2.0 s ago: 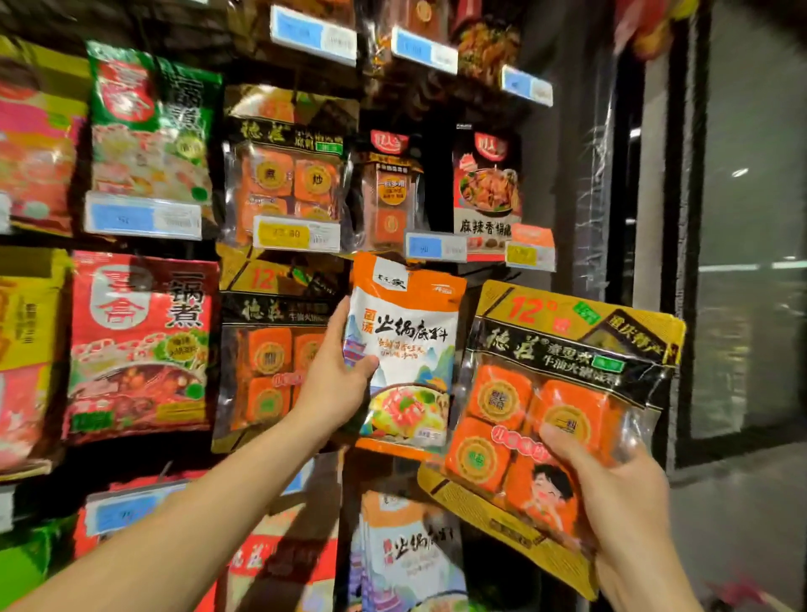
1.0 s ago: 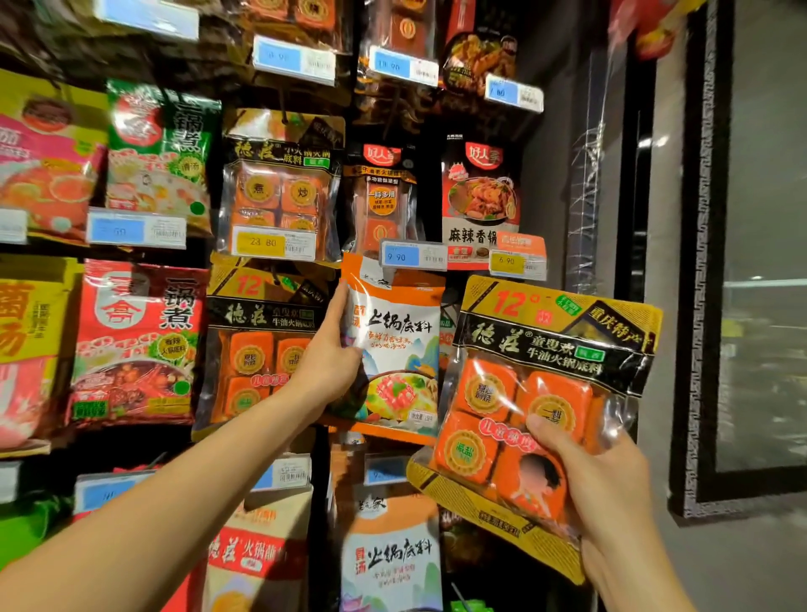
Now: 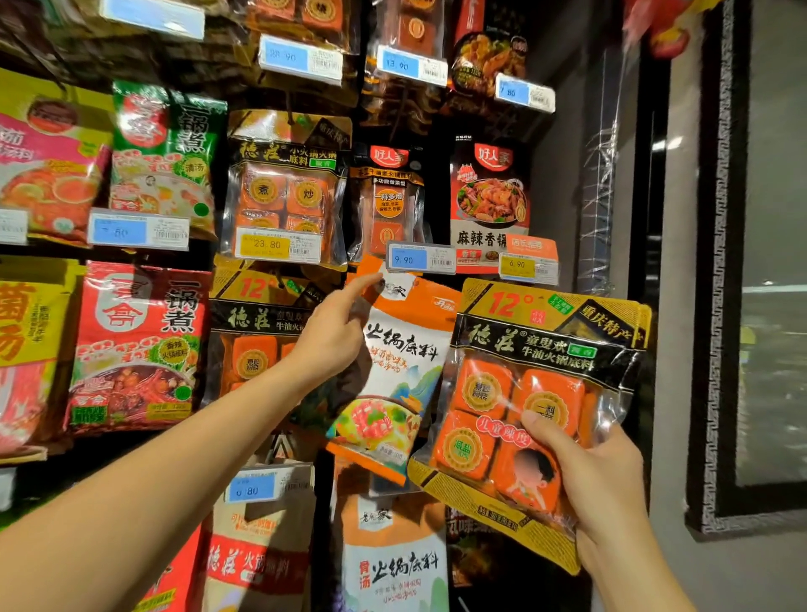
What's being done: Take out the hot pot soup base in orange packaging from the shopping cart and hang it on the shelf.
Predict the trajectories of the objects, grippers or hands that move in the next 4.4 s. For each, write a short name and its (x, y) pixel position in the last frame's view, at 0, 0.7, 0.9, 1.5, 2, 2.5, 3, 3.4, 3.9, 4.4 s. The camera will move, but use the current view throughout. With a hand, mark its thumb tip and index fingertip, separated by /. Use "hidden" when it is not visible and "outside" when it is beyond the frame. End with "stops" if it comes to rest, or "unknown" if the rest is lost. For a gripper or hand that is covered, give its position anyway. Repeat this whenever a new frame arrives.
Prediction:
orange and white soup base packet: (393, 372) (392, 360) (392, 358) (388, 354) stops
gold and black pack of orange soup base cubes: (532, 414) (531, 417) (519, 416) (347, 422) (262, 395) (258, 360) (259, 366) (218, 279) hidden hidden
gold and black pack of orange soup base cubes: hidden hidden hidden (450, 368) (393, 427) (401, 409) (407, 392) (297, 386) (267, 377) (270, 372)
left hand: (351, 315)/(379, 268) (381, 311)/(364, 282) (387, 330)/(365, 302) (334, 390)/(310, 367) (245, 365)/(205, 318) (246, 327)/(222, 273) (252, 341)/(229, 284) (204, 277)/(208, 257) (236, 271)/(237, 218) (234, 276)/(242, 215)
right hand: (524, 411)/(550, 397) (527, 416)/(551, 401) (518, 421)/(539, 406) (418, 380)/(387, 395) (419, 399)/(414, 405) (436, 391)/(414, 396) (446, 379)/(422, 387) (337, 358)/(325, 361) (308, 346)/(300, 349) (314, 349)/(296, 357)

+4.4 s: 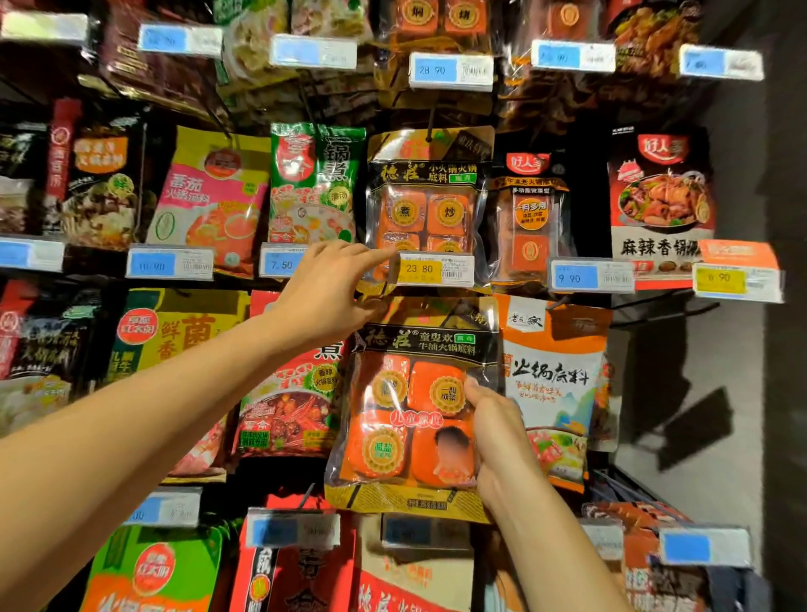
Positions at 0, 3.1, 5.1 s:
left hand: (386, 304)/(393, 240) outside outside

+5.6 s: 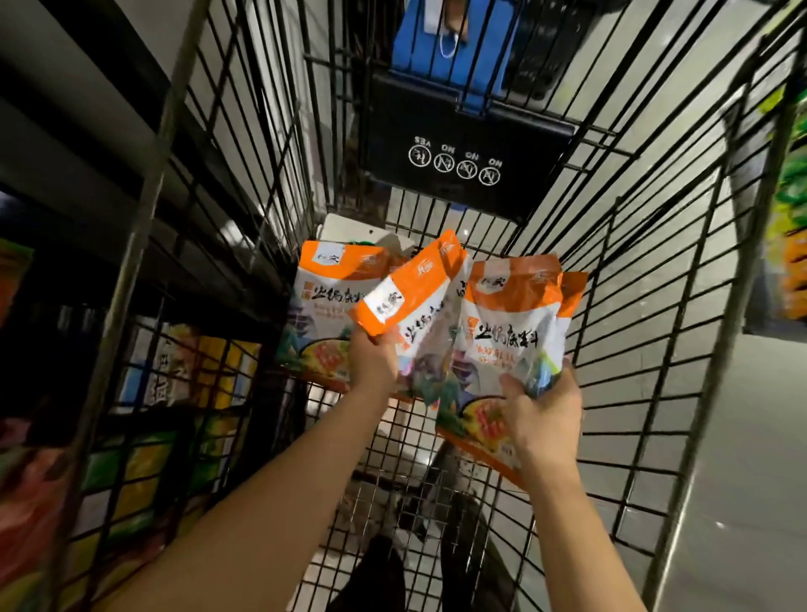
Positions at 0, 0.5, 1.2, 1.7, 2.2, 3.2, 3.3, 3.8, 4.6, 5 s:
orange and white soup base packet: (571, 297) (471, 309) (547, 326) (554, 329) (480, 314) hidden hidden hidden hidden hidden
orange and white soup base packet: (501, 360) (443, 368) hidden hidden hidden hidden hidden hidden hidden hidden
orange and white soup base packet: (419, 322) (358, 370) (472, 375) (480, 374) (430, 369) hidden hidden hidden hidden hidden
orange and white soup base packet: (472, 285) (472, 285) (428, 287) (407, 290) (335, 318) (397, 396) (401, 390) (419, 392) (421, 390) (418, 365)
orange and white soup base packet: (330, 313) (330, 313) (330, 313) (330, 313) (330, 313) (330, 313) (330, 313) (330, 313) (336, 340) (289, 355)
left hand: (392, 327)/(382, 323) (320, 313)/(337, 332) (408, 314)/(423, 321) (401, 269)/(394, 263) (305, 257)/(299, 289) (356, 338)/(351, 349) (360, 341)/(351, 344) (388, 332)/(385, 348) (363, 356)/(313, 354) (276, 387)/(253, 383)
right hand: (504, 375)/(524, 353) (441, 377)/(448, 346) (472, 387)/(490, 367) (486, 383)/(510, 366) (439, 384)/(477, 328) (390, 410)/(428, 340) (407, 407)/(445, 339) (424, 395)/(451, 343) (436, 398)/(462, 344) (429, 394)/(462, 318)

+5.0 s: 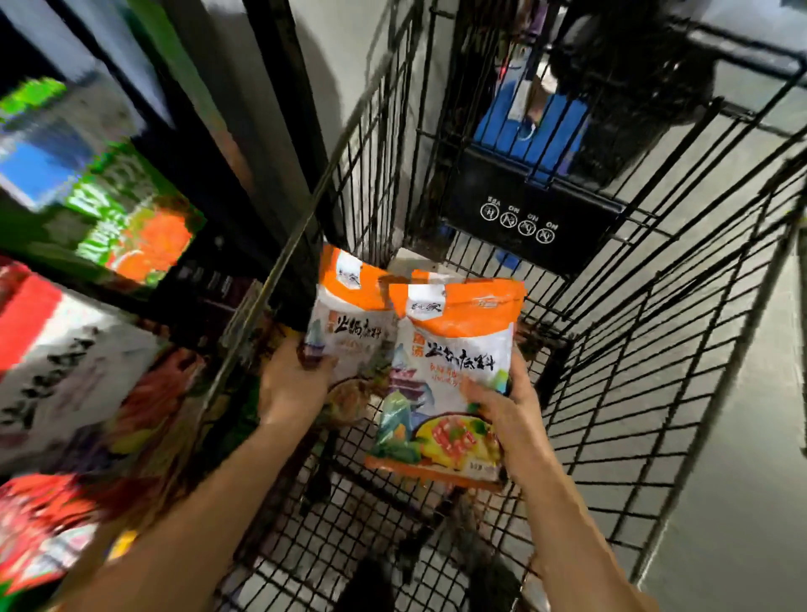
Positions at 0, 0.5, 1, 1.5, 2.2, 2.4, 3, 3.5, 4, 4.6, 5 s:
orange and white soup base packet: (448, 379) (400, 360) hidden hidden hidden hidden hidden hidden hidden hidden hidden
orange and white soup base packet: (349, 334) (176, 434) hidden hidden hidden hidden hidden hidden hidden hidden hidden
left hand: (335, 356)/(318, 349) (145, 518)/(104, 474) unknown
right hand: (454, 384)/(493, 333) (419, 345)/(442, 274) unknown

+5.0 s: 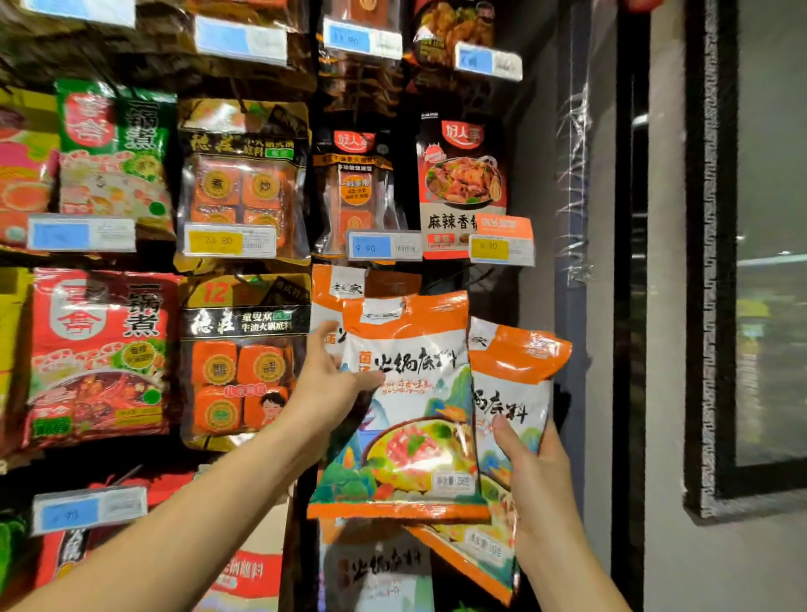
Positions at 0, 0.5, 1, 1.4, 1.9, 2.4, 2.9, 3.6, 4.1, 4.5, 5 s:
orange and white soup base packet: hidden hidden hidden hidden hidden hidden hidden hidden (499, 429) (507, 432) (523, 432)
orange and white soup base packet: (504, 448) (509, 433) (495, 436) (495, 434) (500, 436) (500, 436) (490, 442) (409, 433) (369, 361) (370, 369) (375, 362)
orange and white soup base packet: (403, 406) (365, 377) (357, 367) (367, 352) (371, 357) (367, 358) (373, 355) (356, 296) hidden hidden hidden
left hand: (384, 374)/(345, 321) (321, 335)/(337, 278) (345, 293)/(331, 262) (357, 286)/(345, 258) (355, 280)/(344, 258) (353, 281)/(349, 262) (383, 307)/(364, 287) (388, 363)/(367, 348) (336, 304)/(346, 264) (350, 296)/(343, 263) (358, 279)/(345, 269)
right hand: (492, 413)/(508, 392) (519, 402)/(536, 389) (516, 405)/(532, 388) (519, 404)/(537, 386) (522, 405)/(539, 389) (525, 406)/(543, 390) (516, 409)/(532, 385) (474, 393)/(472, 385) (538, 397)/(541, 377) (547, 398)/(546, 382) (564, 395)/(569, 379)

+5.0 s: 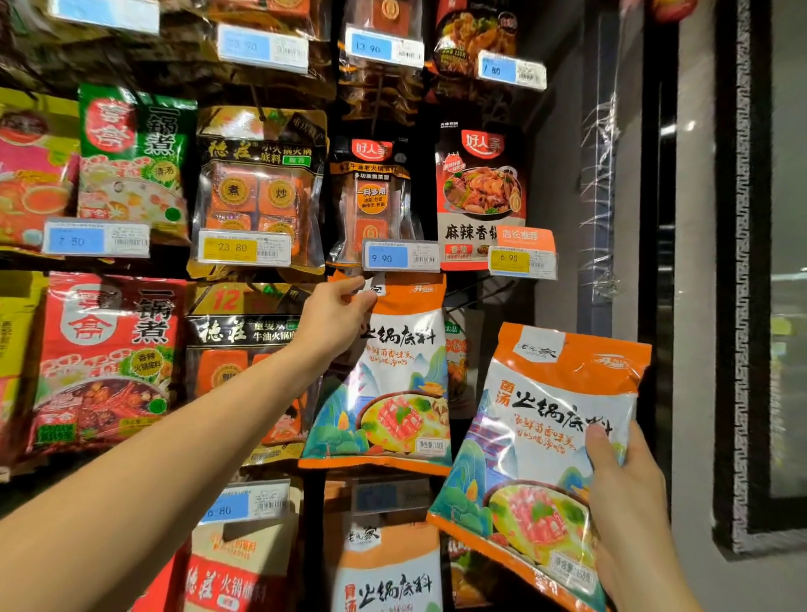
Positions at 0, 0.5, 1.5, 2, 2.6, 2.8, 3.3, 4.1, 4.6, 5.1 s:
orange and white soup base packet: hidden hidden (515, 449) (529, 449) (523, 449) (527, 447) (522, 445) (393, 377) (395, 370) (385, 374)
orange and white soup base packet: (545, 457) (514, 464) (379, 379) (386, 370) (389, 373) (392, 372) (382, 380) hidden hidden hidden
left hand: (373, 289)/(359, 278) (385, 320)/(364, 302) (368, 315)/(352, 265) (353, 310)/(346, 274) (372, 295)/(352, 270) (373, 283)/(350, 267) (371, 294)/(355, 281) (364, 298)/(342, 257) (359, 301)/(348, 260) (344, 298)/(355, 268)
right hand: (590, 418)/(594, 401) (562, 420)/(564, 398) (558, 414)/(554, 393) (579, 414)/(574, 401) (572, 413)/(569, 399) (580, 413)/(577, 399) (571, 407)/(565, 393) (432, 353)/(422, 344) (428, 283)/(436, 308) (428, 288)/(431, 310)

